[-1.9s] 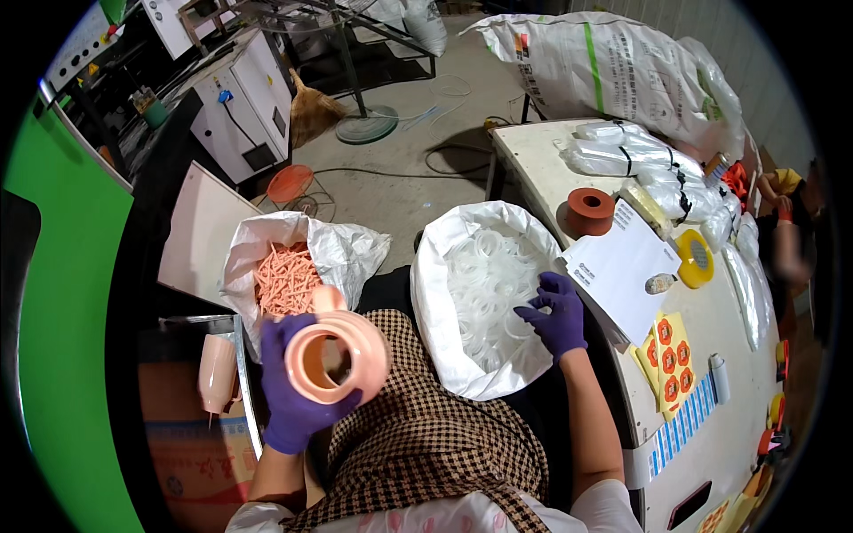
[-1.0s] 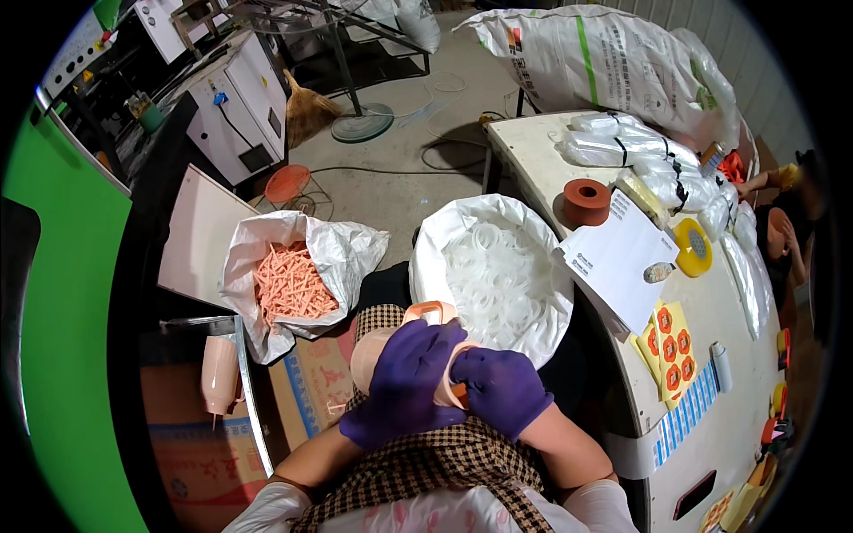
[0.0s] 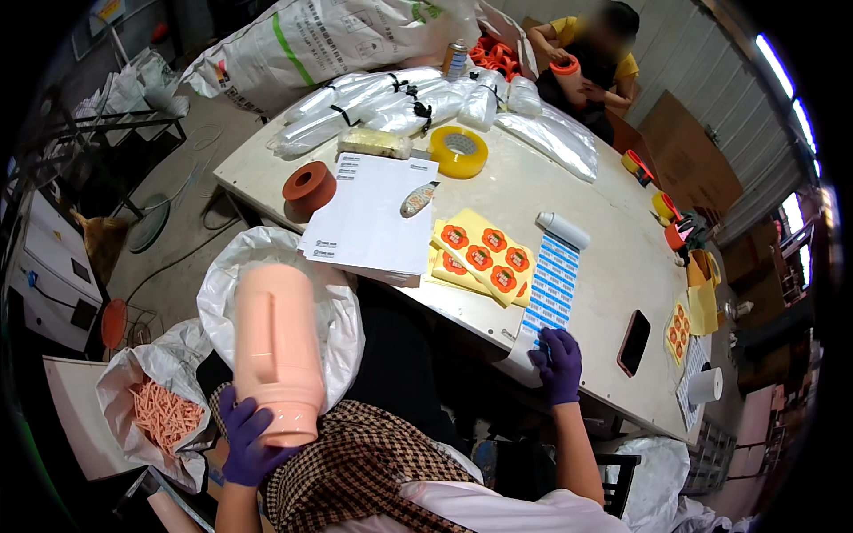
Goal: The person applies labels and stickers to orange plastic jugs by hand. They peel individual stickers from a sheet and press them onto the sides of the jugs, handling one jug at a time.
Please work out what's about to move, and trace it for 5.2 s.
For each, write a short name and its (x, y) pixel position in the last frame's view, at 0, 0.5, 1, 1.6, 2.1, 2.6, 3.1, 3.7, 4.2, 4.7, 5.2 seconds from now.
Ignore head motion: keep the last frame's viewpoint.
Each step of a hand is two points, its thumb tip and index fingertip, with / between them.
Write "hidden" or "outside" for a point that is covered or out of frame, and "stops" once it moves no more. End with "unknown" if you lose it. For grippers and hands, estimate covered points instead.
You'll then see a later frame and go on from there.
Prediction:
peach plastic jug: (279, 352) (300, 362) (307, 362) (198, 364) (220, 361) (277, 415) (284, 399) (280, 401) (286, 399) (285, 400) (286, 369)
small knife with wrapped handle: (418, 200) (418, 200) (418, 200) (418, 200) (423, 189) hidden hidden hidden hidden hidden (344, 406)
left hand: (301, 444)/(271, 422) (306, 442)/(304, 437) (314, 443)/(319, 442) (155, 411)/(121, 376) (197, 386)/(175, 383) (214, 339)/(220, 327) (238, 332)/(240, 328) (226, 344)/(224, 330) (234, 345)/(230, 326) (264, 395)/(228, 328) (225, 345)/(221, 334)
right hand: (533, 352)/(544, 333) (500, 351)/(504, 346) (294, 295)/(301, 297) (300, 290)/(294, 250) (424, 198)/(426, 174) (353, 192)/(357, 192) (351, 191)/(357, 189) (340, 215)/(336, 201) (292, 395)/(262, 392) (329, 382)/(284, 369) (353, 412)/(336, 390)

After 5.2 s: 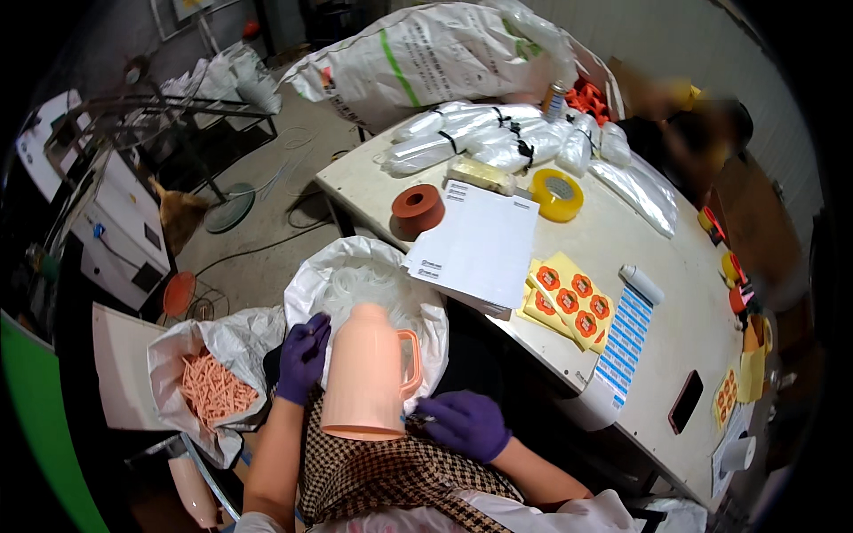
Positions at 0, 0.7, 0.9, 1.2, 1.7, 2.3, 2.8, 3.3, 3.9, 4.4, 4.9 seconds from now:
peach plastic jug: (365, 376) (367, 362) (367, 362) (367, 362) (367, 362) (370, 377) (371, 379) (399, 366) (571, 297) (628, 183) hidden
small knife with wrapped handle: (421, 420) (577, 318) (603, 296) (631, 270) hidden hidden (415, 439) (559, 311) hidden hidden (565, 325)
orange flower sticker: hidden hidden hidden hidden (395, 355) (367, 370) (371, 382) (425, 371) hidden hidden hidden
left hand: (311, 341)/(309, 330) (560, 353)/(570, 321) (560, 354)/(568, 321) (559, 345)/(569, 314) (381, 313)/(399, 323) (363, 355)/(361, 348) (364, 383)/(349, 365) (361, 417)/(360, 385) (400, 438)/(400, 425) (285, 450)/(282, 440) (224, 532)/(234, 525)
right hand: (430, 427)/(421, 404) (579, 315)/(584, 309) (583, 307)/(584, 300) (638, 273)/(637, 261) (412, 395)/(401, 367) (383, 401)/(372, 378) (407, 454)/(394, 426) (550, 321)/(572, 284) (599, 334)/(580, 316) (563, 230)/(555, 215) (445, 332)/(437, 316)

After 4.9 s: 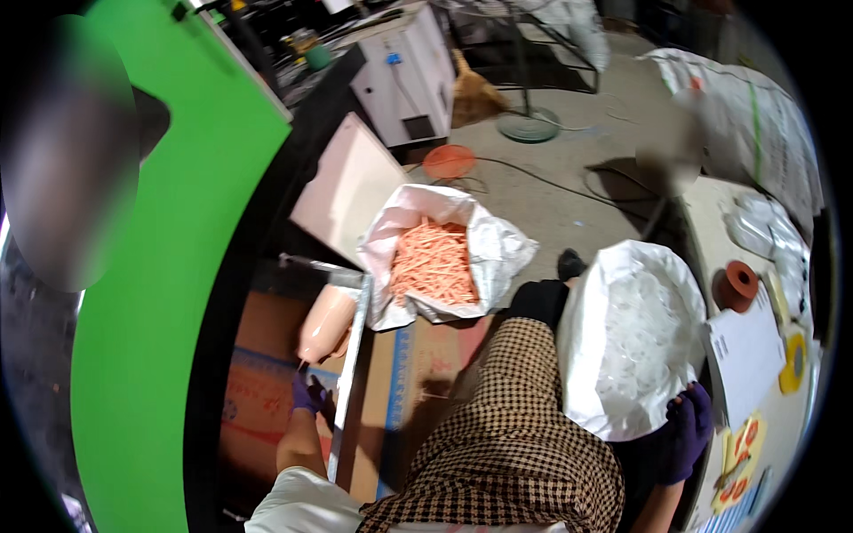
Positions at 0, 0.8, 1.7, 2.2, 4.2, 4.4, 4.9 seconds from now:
peach plastic jug: (328, 322) (372, 324) (523, 362) (397, 222) (501, 364) (542, 365) (634, 386)
peach plastic sprue stick: (301, 368) (321, 312) hidden hidden hidden hidden hidden
left hand: (301, 368)/(314, 369) (361, 336)/(332, 312) (559, 396)/(571, 349) (373, 224)/(289, 177) (519, 409)/(531, 355) (536, 415)/(553, 371) (561, 442)/(577, 453)
right hand: (685, 402)/(690, 385) (609, 430)/(614, 407) (535, 409)/(531, 394) (616, 358)/(623, 350) (495, 405)/(495, 406) (541, 433)/(540, 422) outside

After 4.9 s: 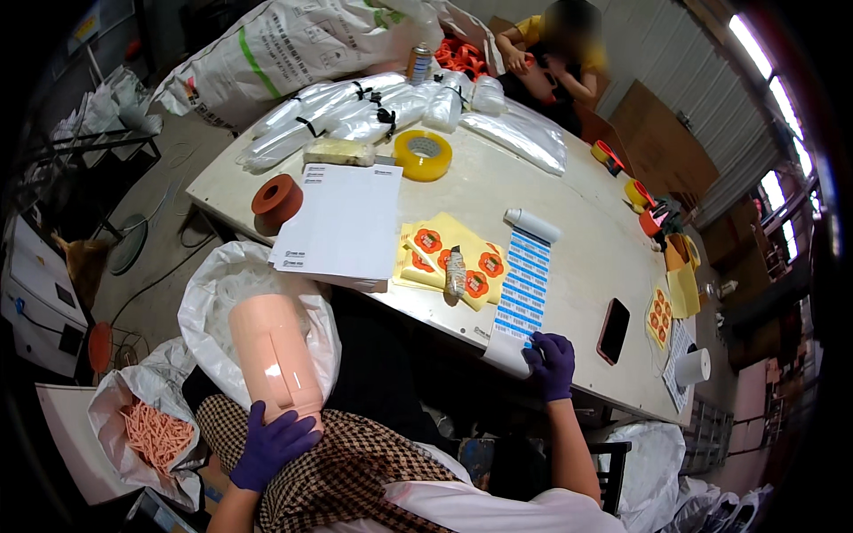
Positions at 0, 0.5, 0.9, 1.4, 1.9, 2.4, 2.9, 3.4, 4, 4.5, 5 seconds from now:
peach plastic jug: (276, 362) (281, 364) (285, 366) (280, 369) (219, 407) (266, 374) (250, 367) (250, 367) (250, 367) (250, 367) (250, 381)
yellow sheet of flower stickers: (458, 259) (458, 259) (458, 259) (458, 259) (458, 259) (436, 247) (452, 258) (448, 249) (444, 249) (431, 260) (431, 260)
orange flower sticker: hidden hidden hidden hidden hidden hidden (481, 250) (481, 250) (477, 249) (367, 277) (256, 370)
small blue and white label: (529, 341) (439, 352) (265, 316) (258, 313) hidden hidden hidden hidden hidden hidden hidden
left hand: (303, 442)/(318, 435) (303, 440)/(326, 431) (311, 438)/(332, 429) (292, 450)/(304, 446) (162, 403)/(159, 396) (215, 339)/(212, 328) (436, 334)/(444, 291) (472, 314)/(475, 276) (471, 312)/(476, 276) (385, 313)/(395, 307) (258, 359)/(254, 357)
right hand: (527, 351)/(534, 338) (443, 350)/(448, 341) (263, 306)/(270, 304) (253, 309)/(251, 271) (386, 285)/(400, 258) (447, 272)/(438, 257) (506, 279)/(509, 262) (490, 269)/(490, 258) (490, 266)/(491, 258) (403, 320)/(396, 287) (277, 399)/(259, 377)

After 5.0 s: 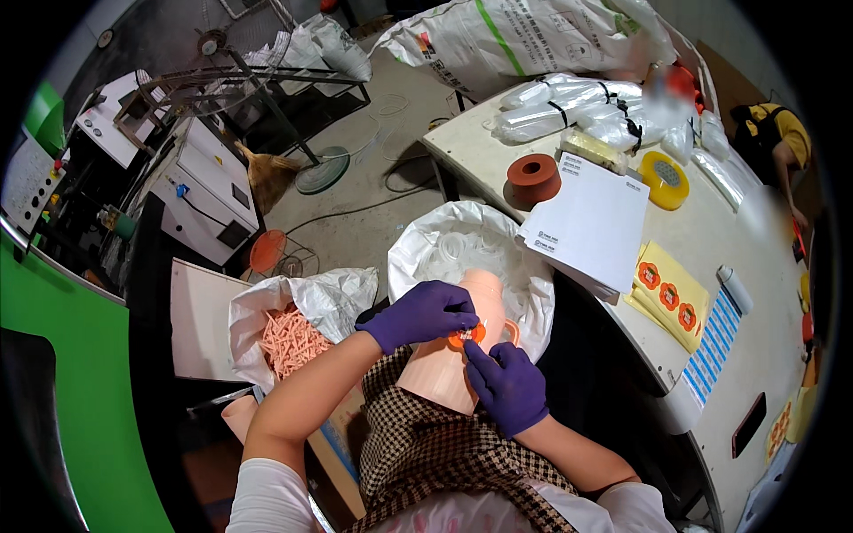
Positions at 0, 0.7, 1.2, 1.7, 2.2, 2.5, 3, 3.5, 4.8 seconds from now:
peach plastic jug: (456, 344) (452, 345) (461, 351) (458, 355) (458, 355) (458, 355) (454, 356) (457, 356) (444, 375)
small knife with wrapped handle: hidden (483, 407) hidden hidden hidden hidden (607, 240) (604, 234) hidden
orange flower sticker: (465, 334) (458, 341) (467, 344) (459, 338) (459, 338) (459, 338) (461, 356) (466, 354) hidden
clear label with black logo: hidden hidden (548, 240) (545, 243) (544, 242) (539, 241) hidden hidden (449, 358)
left hand: (470, 325)/(464, 321) (472, 331)/(453, 304) (482, 304)/(464, 293) (505, 262)/(539, 248) (511, 261)/(541, 251) (505, 262)/(541, 248) (447, 294)/(452, 285) (468, 283)/(474, 272) (448, 344)/(435, 288)
right hand: (473, 370)/(469, 343) (476, 417)/(475, 373) (573, 258)/(575, 244) (562, 257)/(562, 248) (561, 256)/(561, 249) (558, 256)/(556, 243) (607, 212)/(598, 203) (603, 211)/(593, 203) (491, 365)/(464, 356)

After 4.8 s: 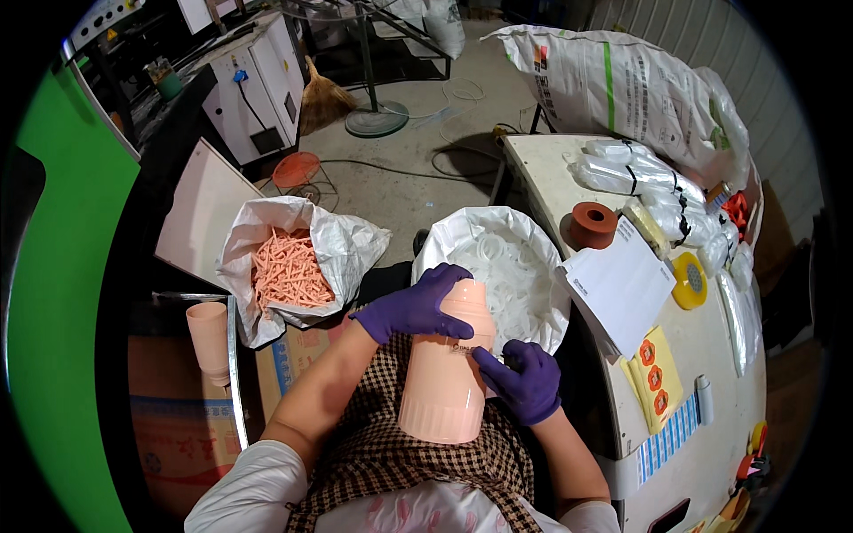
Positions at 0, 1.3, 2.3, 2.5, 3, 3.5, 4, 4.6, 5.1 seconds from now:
peach plastic jug: (448, 362) (545, 343) (721, 325) stops
left hand: (466, 336)/(470, 278) (498, 283)/(505, 268) (434, 354)/(436, 348) (397, 337)/(400, 329) (325, 385)/(327, 382) (352, 387)/(350, 383) (338, 414)/(339, 418) (339, 410)/(338, 416) (282, 315)/(261, 303)
right hand: (494, 370)/(478, 353) (560, 394)/(573, 371) (504, 421)/(504, 417) (495, 396)/(496, 392) (516, 406)/(517, 403) (532, 416)/(532, 416) (542, 423)/(541, 425) (555, 433)/(553, 436) (586, 411)/(601, 383)

